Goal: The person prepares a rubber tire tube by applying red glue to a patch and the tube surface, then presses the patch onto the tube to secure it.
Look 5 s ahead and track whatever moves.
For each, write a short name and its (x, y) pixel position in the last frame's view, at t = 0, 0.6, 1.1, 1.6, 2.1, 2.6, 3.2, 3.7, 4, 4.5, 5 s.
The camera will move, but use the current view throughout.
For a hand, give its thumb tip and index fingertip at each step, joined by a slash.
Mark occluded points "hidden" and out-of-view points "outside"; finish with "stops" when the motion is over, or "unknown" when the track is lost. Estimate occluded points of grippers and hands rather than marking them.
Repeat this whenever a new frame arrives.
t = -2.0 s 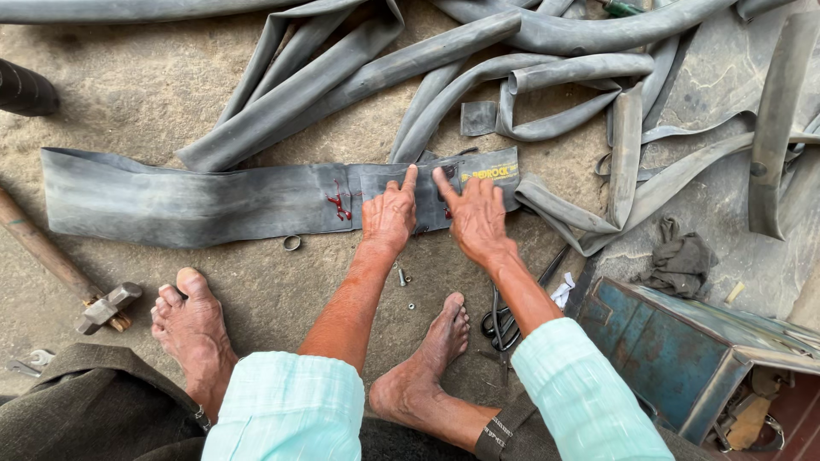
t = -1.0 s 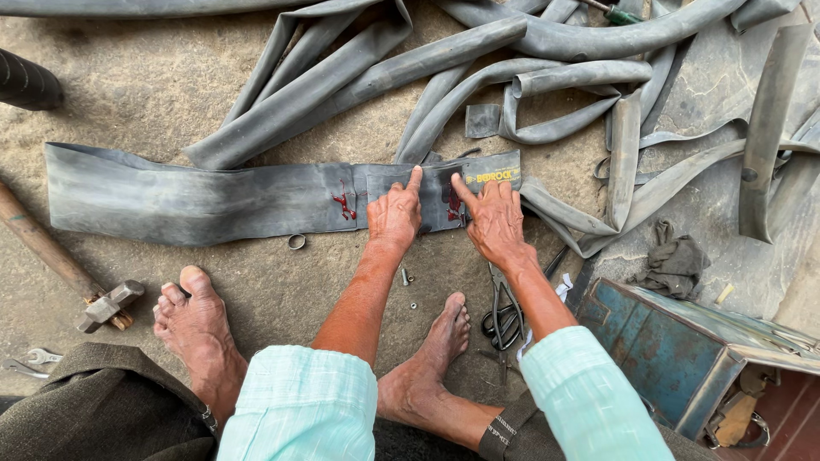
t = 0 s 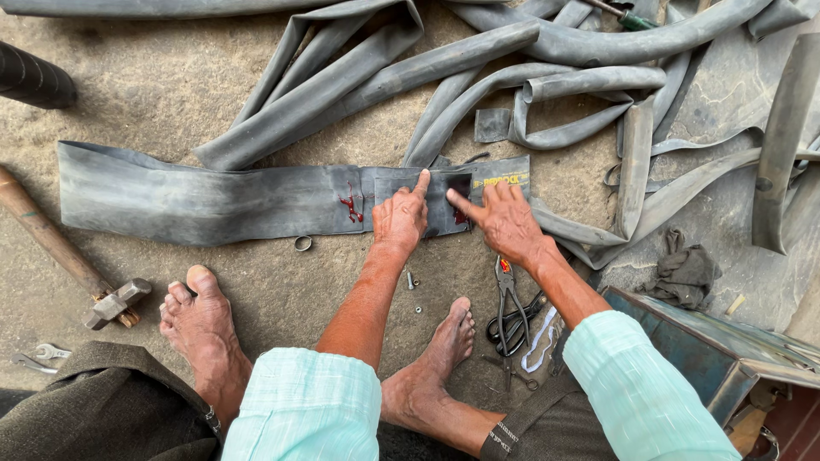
right hand: (490, 208)/(450, 183) (482, 221)/(457, 174) (492, 219)/(454, 192) (503, 228)/(462, 201) (507, 238)/(468, 217) (498, 238)/(459, 216) (490, 226)/(449, 206) (488, 243)/(449, 220) (496, 254)/(461, 222) (491, 259)/(463, 223) (493, 245)/(462, 211)

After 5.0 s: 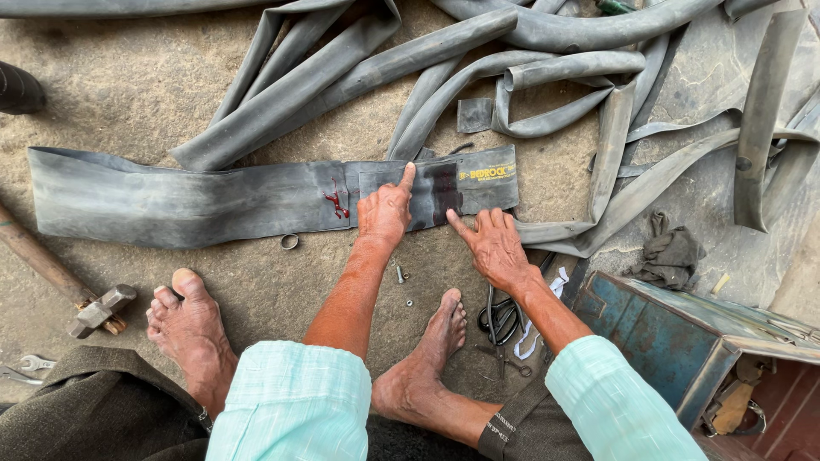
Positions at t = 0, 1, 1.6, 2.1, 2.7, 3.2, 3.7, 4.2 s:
left hand: (405, 200)/(410, 164) (404, 205)/(412, 167) (405, 203)/(413, 164) (403, 207)/(411, 165) (403, 205)/(412, 164) (406, 208)/(411, 162) (304, 165)/(299, 166) (309, 185)/(293, 182)
right hand: (482, 235)/(450, 202) (484, 209)/(452, 175) (480, 229)/(456, 187) (476, 256)/(449, 226) (472, 233)/(439, 201) (466, 257)/(435, 235) (389, 226)/(371, 202) (384, 230)/(345, 204)

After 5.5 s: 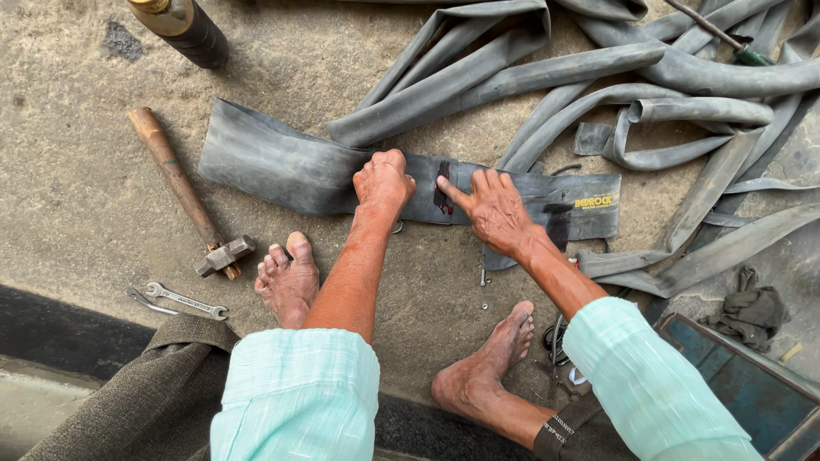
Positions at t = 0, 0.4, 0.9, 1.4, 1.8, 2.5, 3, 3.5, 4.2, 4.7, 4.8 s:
flat grey rubber inner tube with yellow lettering: (545, 225) (548, 245) stops
right hand: (477, 191)/(441, 166) (475, 190)/(440, 162) (483, 208)/(448, 178) (484, 204)/(448, 182) (480, 223)/(442, 201) (477, 219)/(444, 200) (466, 211)/(450, 159) (451, 211)/(446, 156) (472, 217)/(438, 181) (466, 253)/(430, 218) (467, 253)/(431, 218)

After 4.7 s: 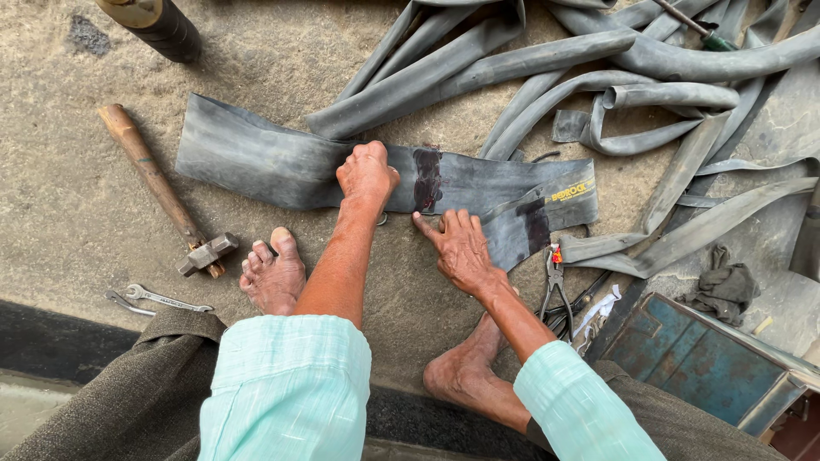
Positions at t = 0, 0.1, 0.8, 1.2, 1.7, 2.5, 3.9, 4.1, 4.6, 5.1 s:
left hand: (389, 167)/(378, 156) (388, 168)/(378, 157) (389, 171)/(378, 159) (389, 168)/(379, 156) (389, 168)/(379, 156) (390, 167)/(378, 154) (387, 165)/(375, 152) (386, 163)/(375, 150) (384, 162)/(369, 156) (427, 220)/(418, 220)
right hand: (454, 241)/(416, 208) (455, 242)/(417, 208) (465, 219)/(434, 181) (466, 225)/(434, 187) (453, 235)/(417, 204) (451, 215)/(419, 179) (458, 215)/(434, 168) (448, 231)/(435, 187) (437, 240)/(434, 234) (527, 246)/(530, 251)

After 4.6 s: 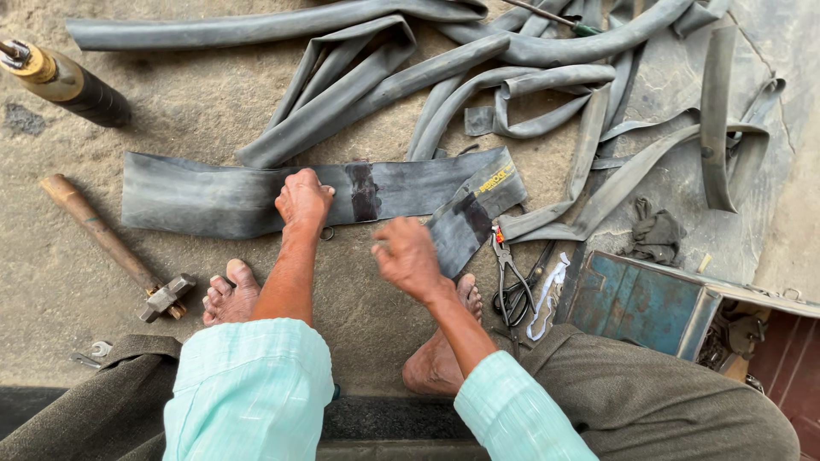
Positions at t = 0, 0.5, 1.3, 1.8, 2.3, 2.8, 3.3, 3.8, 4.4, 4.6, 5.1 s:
flat grey rubber inner tube with yellow lettering: (461, 225) (461, 225) (470, 199) (457, 210) (506, 221) (533, 239) (565, 178) (536, 189) (499, 209) (483, 215) (484, 216)
left hand: (330, 189)/(317, 187) (377, 232)/(370, 234) (476, 220)/(459, 215) (450, 224)/(449, 245) (507, 252)/(504, 268) (512, 308)/(516, 280) (370, 290)/(379, 272) (379, 338)/(370, 318) (488, 240)/(484, 235) (482, 246)/(479, 246) (482, 242)/(482, 246)
right hand: (388, 247)/(384, 243) (483, 243)/(487, 247) (482, 222)/(484, 212) (490, 194)/(496, 165) (542, 201)/(539, 193) (577, 212)/(582, 204) (612, 173)/(626, 159) (584, 176)/(593, 123) (543, 194)/(541, 163) (516, 201)/(512, 188) (510, 192)/(514, 185)

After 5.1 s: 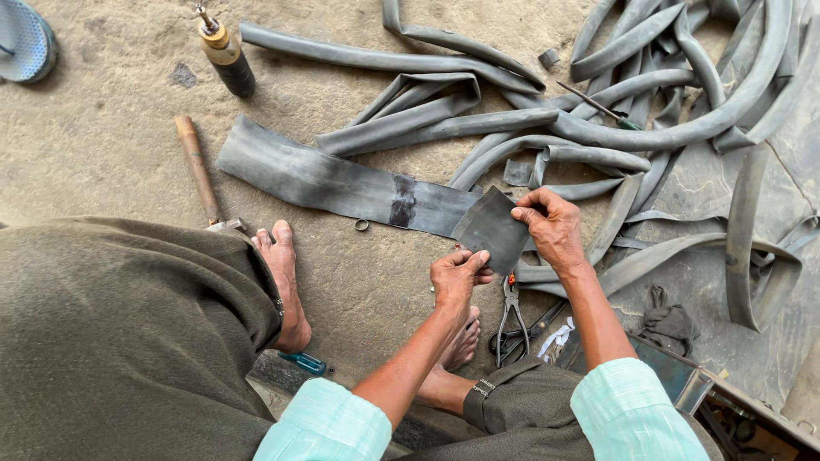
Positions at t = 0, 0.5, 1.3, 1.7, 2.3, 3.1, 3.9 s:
flat grey rubber inner tube with yellow lettering: (492, 230) (456, 199) (462, 194) (451, 195) (439, 192) (438, 195) (451, 204)
left hand: (485, 252)/(484, 257) (454, 221)/(457, 225) (440, 212)/(438, 204) (448, 218)/(450, 220) (433, 214)/(438, 218) (432, 215)/(438, 219) (448, 230)/(452, 233)
right hand: (516, 212)/(521, 207) (456, 173)/(458, 167) (479, 176)/(474, 169) (454, 173)/(456, 166) (431, 168)/(430, 162) (432, 170)/(433, 163) (447, 178)/(448, 172)

